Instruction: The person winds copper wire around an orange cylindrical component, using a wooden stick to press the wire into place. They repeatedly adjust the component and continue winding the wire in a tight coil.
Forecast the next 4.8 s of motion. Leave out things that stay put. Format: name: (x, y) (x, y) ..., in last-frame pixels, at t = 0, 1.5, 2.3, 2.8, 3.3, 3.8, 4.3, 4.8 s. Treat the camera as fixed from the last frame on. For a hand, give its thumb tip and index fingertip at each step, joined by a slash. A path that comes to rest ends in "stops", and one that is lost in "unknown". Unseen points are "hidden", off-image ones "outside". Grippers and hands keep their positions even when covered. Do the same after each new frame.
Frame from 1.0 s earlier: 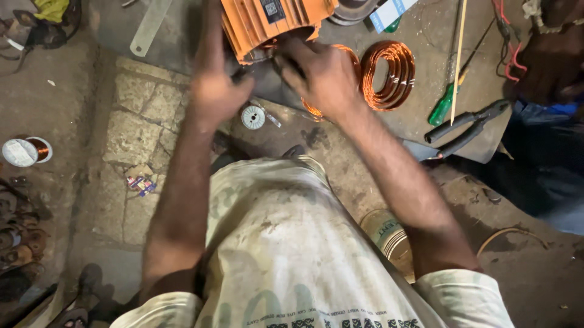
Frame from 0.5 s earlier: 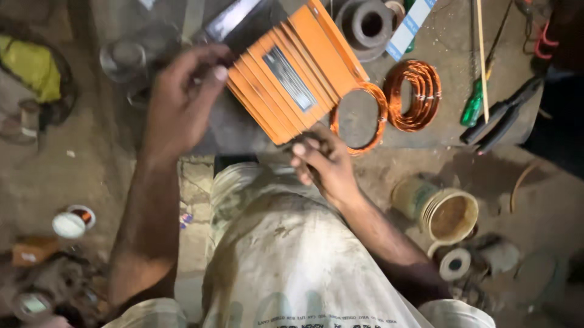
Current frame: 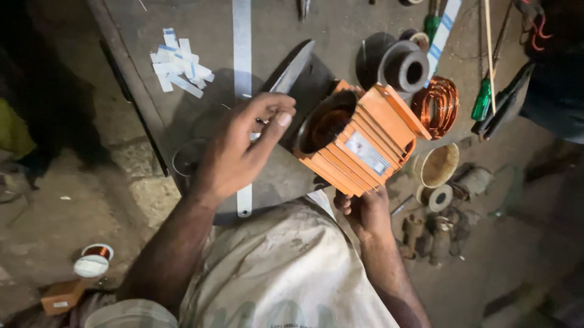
orange finned motor housing: (359, 138) (373, 159) (376, 161) (377, 160) (376, 158) (375, 156) (366, 152) (324, 133)
left hand: (286, 119)/(289, 104) (344, 198)/(326, 115) (343, 196)/(317, 101) (343, 199)/(320, 104) (343, 202)/(322, 103) (345, 194)/(333, 115) (336, 190)/(330, 98) (297, 177)/(313, 99)
right hand: (356, 180)/(352, 180) (368, 193)/(358, 180) (381, 203)/(369, 193) (363, 236)/(368, 219) (376, 191)/(365, 178) (372, 191)/(363, 178) (356, 194)/(354, 185) (361, 185)/(364, 171)

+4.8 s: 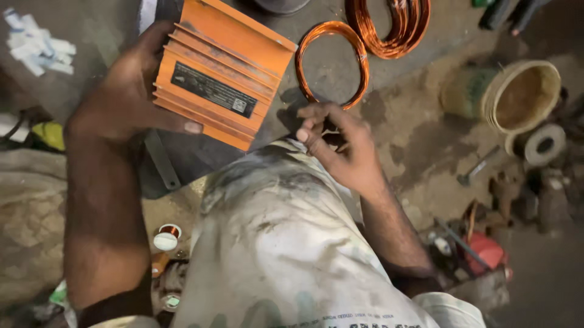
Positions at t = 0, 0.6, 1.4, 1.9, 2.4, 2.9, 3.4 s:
orange finned motor housing: (224, 75) (209, 69) (213, 66) (207, 67) (209, 71) (310, 83) (323, 93)
left hand: (196, 132)/(198, 36) (190, 120)/(186, 18) (191, 128)/(191, 35) (188, 129)/(188, 38) (189, 131)/(190, 37) (216, 146)/(194, 32) (227, 156)/(198, 43)
right hand: (301, 132)/(304, 113) (263, 107)/(252, 100) (257, 119)/(253, 115) (260, 99)/(253, 99) (260, 111)/(255, 113) (318, 118)/(311, 114) (347, 187)/(346, 176)

